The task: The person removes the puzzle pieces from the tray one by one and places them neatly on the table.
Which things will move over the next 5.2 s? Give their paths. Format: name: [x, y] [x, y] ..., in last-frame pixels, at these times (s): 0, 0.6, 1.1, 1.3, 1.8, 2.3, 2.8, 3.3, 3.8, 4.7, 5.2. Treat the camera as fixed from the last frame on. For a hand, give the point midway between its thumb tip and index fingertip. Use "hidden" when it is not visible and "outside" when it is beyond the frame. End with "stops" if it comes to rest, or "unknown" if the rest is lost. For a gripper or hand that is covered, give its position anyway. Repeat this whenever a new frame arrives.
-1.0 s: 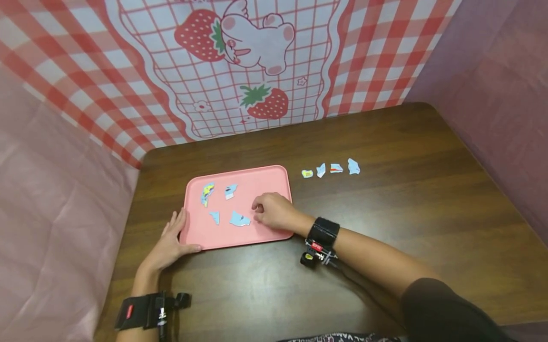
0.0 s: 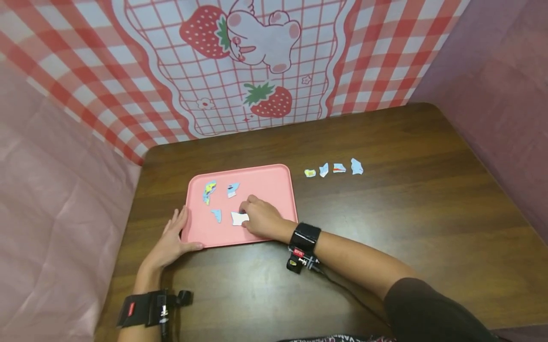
large light blue puzzle piece: [240, 219] [246, 214] [258, 204] [264, 198] [275, 187] [289, 179] [304, 171] [313, 167] [325, 163] [363, 158] [372, 163]
right hand: [247, 218] [255, 211] [269, 202] [273, 198] [284, 187] [297, 180] [312, 173] [321, 168] [331, 164] [371, 157] [381, 157]

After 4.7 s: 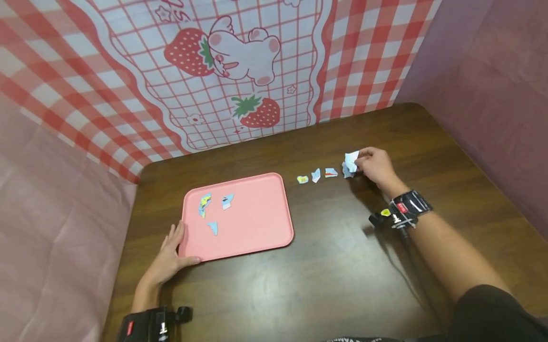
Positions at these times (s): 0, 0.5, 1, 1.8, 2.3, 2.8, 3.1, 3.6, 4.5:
large light blue puzzle piece: [351, 161] [361, 165] stops
right hand: [359, 160] [370, 159] [372, 160] [372, 159] [350, 157] [310, 164] [286, 169] [268, 179] [246, 193]

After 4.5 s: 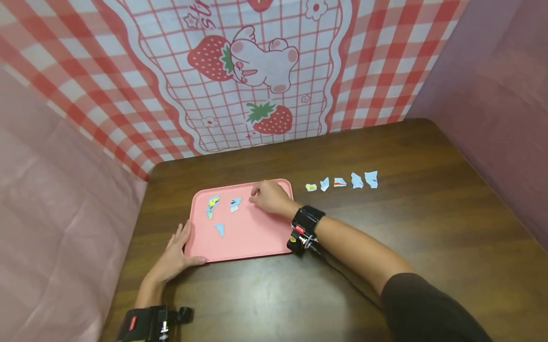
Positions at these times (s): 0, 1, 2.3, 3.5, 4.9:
blue and white puzzle piece with dark mark: [235, 204] [235, 204] [267, 201] [387, 172] [387, 177]
right hand: [256, 197] [242, 203] [273, 196] [393, 166] [394, 172]

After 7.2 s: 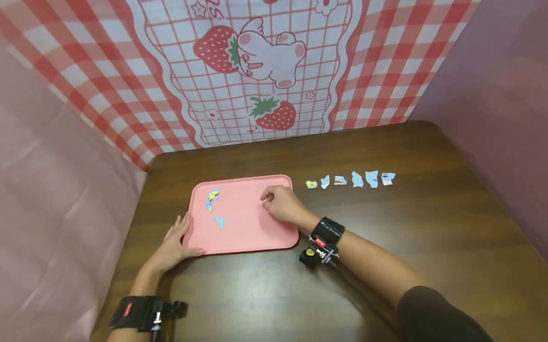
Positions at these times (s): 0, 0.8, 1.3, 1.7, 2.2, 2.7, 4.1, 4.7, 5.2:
small triangular blue puzzle piece: [220, 221] [220, 221] [216, 219] [216, 221] [219, 221] [233, 211] [355, 171] [404, 173] [403, 173]
right hand: [269, 201] [226, 220] [222, 222] [223, 223] [225, 221] [236, 209] [358, 169] [407, 169] [407, 169]

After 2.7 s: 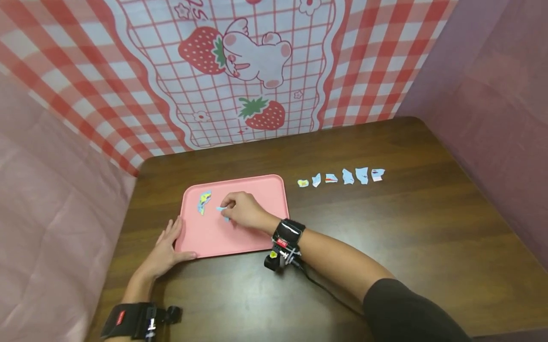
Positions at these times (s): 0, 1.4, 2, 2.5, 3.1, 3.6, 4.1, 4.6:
small triangular blue puzzle piece: [224, 213] [344, 169] [393, 169] stops
right hand: [228, 210] [348, 166] [396, 165] [396, 165] [397, 165] [397, 166] [387, 157] [310, 166]

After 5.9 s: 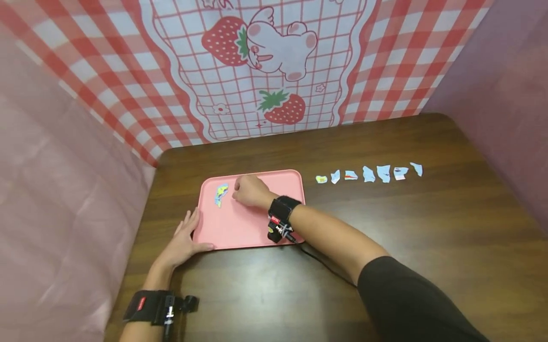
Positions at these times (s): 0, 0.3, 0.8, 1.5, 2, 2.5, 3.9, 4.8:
curved blue and yellow puzzle piece: [220, 193] [220, 193] [220, 193] [223, 193] [249, 189] [322, 169] [433, 163] [432, 164]
right hand: [240, 193] [236, 197] [227, 196] [231, 187] [257, 180] [330, 162] [442, 159] [442, 161]

